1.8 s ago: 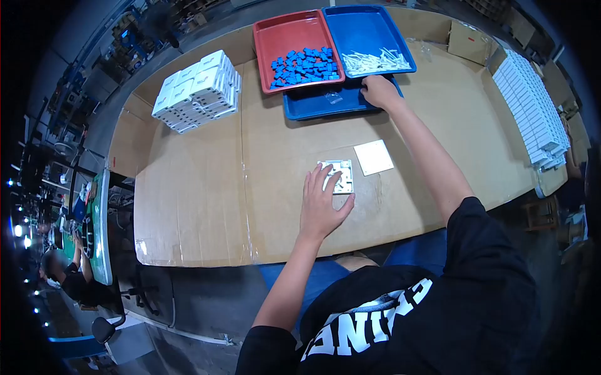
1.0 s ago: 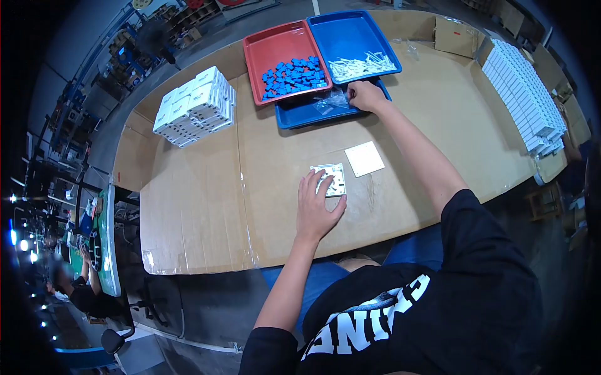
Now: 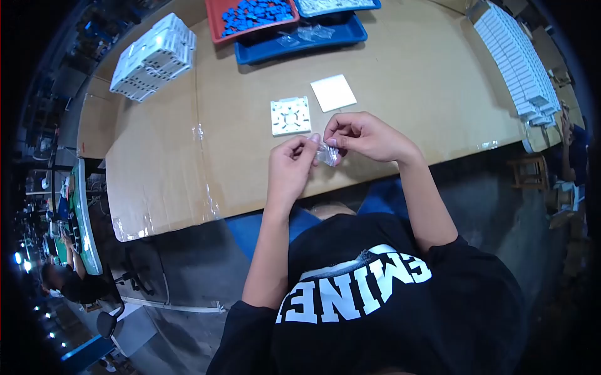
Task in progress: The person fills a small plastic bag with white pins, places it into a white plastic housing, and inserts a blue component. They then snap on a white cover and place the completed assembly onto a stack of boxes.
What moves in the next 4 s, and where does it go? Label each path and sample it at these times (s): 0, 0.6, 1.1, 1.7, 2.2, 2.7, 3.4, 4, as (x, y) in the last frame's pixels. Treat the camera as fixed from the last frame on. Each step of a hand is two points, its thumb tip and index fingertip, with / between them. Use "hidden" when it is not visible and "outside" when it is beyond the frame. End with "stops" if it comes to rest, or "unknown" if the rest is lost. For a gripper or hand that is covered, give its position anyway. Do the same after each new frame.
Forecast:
small clear plastic bag: (326, 153) (312, 157) (311, 155) (321, 164) (312, 170) (323, 177) (328, 183) (325, 188)
left hand: (315, 137)/(320, 147) (297, 146)/(301, 150) (313, 151)/(312, 151) (314, 156)/(316, 157) (326, 163)/(325, 158) (319, 164)/(333, 168) (342, 181)/(343, 170) (322, 164)/(339, 174)
right hand: (330, 143)/(329, 142) (327, 155)/(324, 151) (327, 156)/(324, 151) (332, 162)/(326, 160) (334, 170)/(324, 165) (335, 181)/(334, 180) (336, 157)/(330, 175) (334, 181)/(340, 183)

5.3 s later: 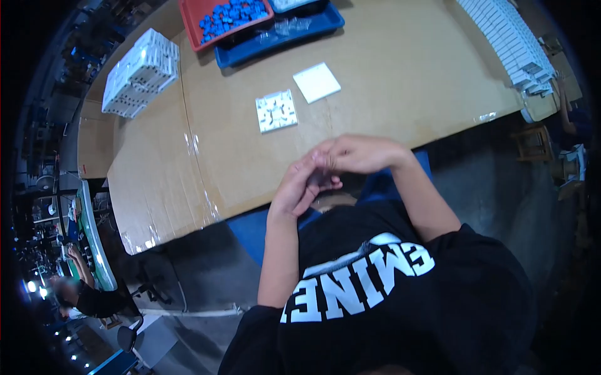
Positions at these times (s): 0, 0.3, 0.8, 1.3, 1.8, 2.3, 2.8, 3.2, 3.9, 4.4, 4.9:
small clear plastic bag: (317, 174) (303, 155) (296, 151) (299, 148) (298, 146) (298, 147) (309, 142) (325, 138) (324, 137) (324, 143) (322, 136)
small metal screw: hidden hidden hidden hidden hidden outside (338, 95) (327, 118) hidden hidden (326, 148)
left hand: (313, 154)/(332, 155) (290, 140)/(317, 142) (281, 135)/(311, 131) (281, 134)/(311, 129) (282, 133)/(312, 128) (282, 133)/(312, 129) (291, 129)/(317, 122) (305, 122)/(331, 124) (309, 125)/(333, 122) (305, 127)/(331, 126) (305, 122)/(333, 118)
right hand: (317, 163)/(319, 178) (325, 80)/(321, 89) outside outside outside outside (344, 94)/(339, 90) (334, 116)/(330, 112) (325, 122)/(324, 125) (309, 129)/(321, 142) (325, 35)/(320, 44)

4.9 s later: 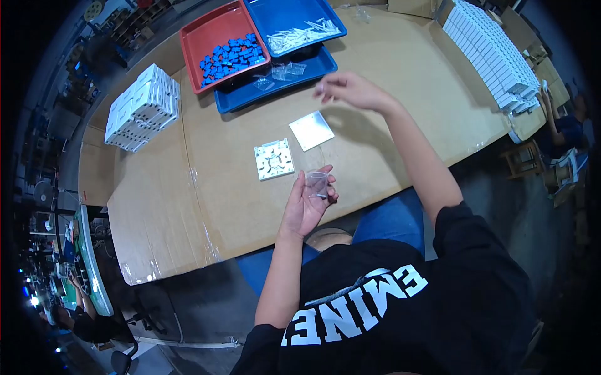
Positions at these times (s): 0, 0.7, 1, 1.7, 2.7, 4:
short white plastic pin: hidden hidden hidden (330, 161) (319, 183) (319, 191)
left hand: (301, 172)/(328, 167) (298, 170)/(323, 162) (299, 170)/(324, 162) (304, 172)/(328, 170) (312, 180)/(330, 179) (302, 171)/(326, 166)
right hand: (319, 86)/(315, 94) (321, 21)/(315, 19) (318, 20)/(314, 17) (337, 159)/(331, 153) (320, 183)/(317, 185) (333, 29)/(328, 25)

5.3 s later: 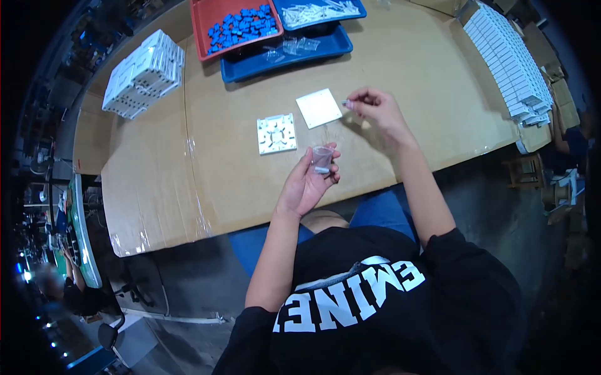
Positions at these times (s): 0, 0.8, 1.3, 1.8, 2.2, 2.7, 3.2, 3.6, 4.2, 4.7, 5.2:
small clear plastic bag: (322, 160) (325, 166) (321, 170) (323, 165) (320, 160) (317, 154) (317, 156) (316, 156) (321, 166) (320, 171) (320, 174)
small metal screw: (346, 103) (325, 153) hidden hidden hidden hidden hidden hidden hidden hidden hidden
short white plastic pin: hidden hidden hidden hidden hidden (327, 5) (338, 62) (347, 132) (322, 161) hidden hidden
right hand: (350, 106)/(348, 102) (332, 151)/(327, 147) (317, 161)/(318, 163) (324, 149)/(327, 159) (343, 18)/(339, 15) (329, 9)/(326, 5) outside (354, 133)/(353, 126) (329, 155)/(322, 152) (318, 160)/(315, 162) (319, 164)/(317, 166)

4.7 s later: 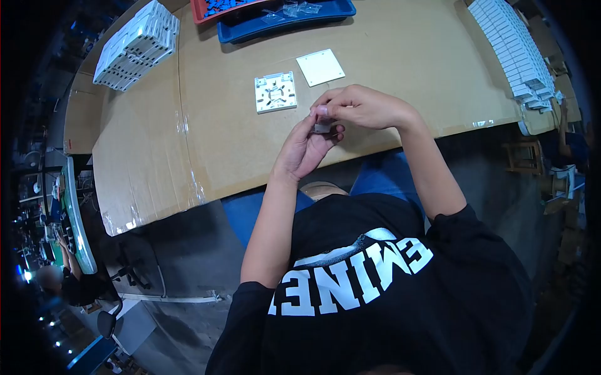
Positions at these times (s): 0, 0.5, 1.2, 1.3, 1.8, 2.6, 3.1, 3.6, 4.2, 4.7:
small clear plastic bag: (323, 127) (323, 130) (324, 118) (324, 117) (325, 115) (310, 117) (324, 127) (325, 132) (330, 121) (320, 121)
long thin translucent pin: hidden hidden hidden hidden outside (336, 88) (327, 119) hidden hidden hidden
left hand: (308, 110)/(331, 107) (313, 112)/(331, 106) (313, 108)/(334, 102) (312, 107)/(334, 101) (310, 103)/(337, 102) (293, 108)/(319, 101) (309, 115)/(331, 116) (312, 118)/(333, 122) (322, 123)/(331, 120) (307, 118)/(309, 114)
right hand: (321, 112)/(317, 117) (322, 117)/(319, 121) outside outside outside (359, 85)/(355, 81) (337, 112)/(331, 108) (338, 130)/(332, 126) (336, 115)/(335, 93) (329, 117)/(326, 107)

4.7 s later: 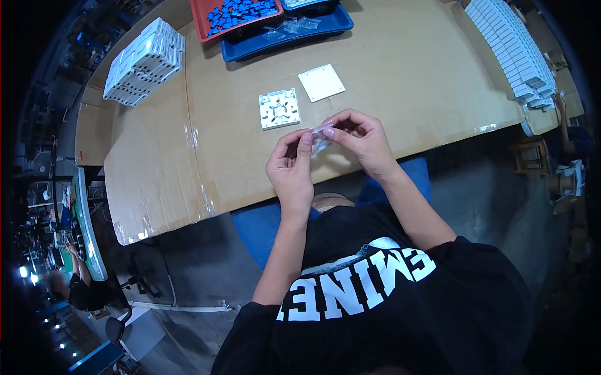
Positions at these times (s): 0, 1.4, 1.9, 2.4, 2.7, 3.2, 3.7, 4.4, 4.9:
left hand: (307, 136)/(309, 131) (307, 139)/(308, 136) (318, 141)/(316, 134) (323, 143)/(320, 136) (316, 140)/(315, 134) (311, 140)/(317, 135) (309, 138)/(315, 135) (307, 147)/(322, 147) (315, 145)/(314, 140)
right hand: (328, 133)/(326, 124) (331, 135)/(328, 129) (329, 141)/(326, 132) (331, 141)/(329, 139) (330, 134)/(327, 129) (339, 135)/(337, 133) (342, 129)/(335, 133) (340, 132)/(329, 131) (327, 147)/(319, 129)

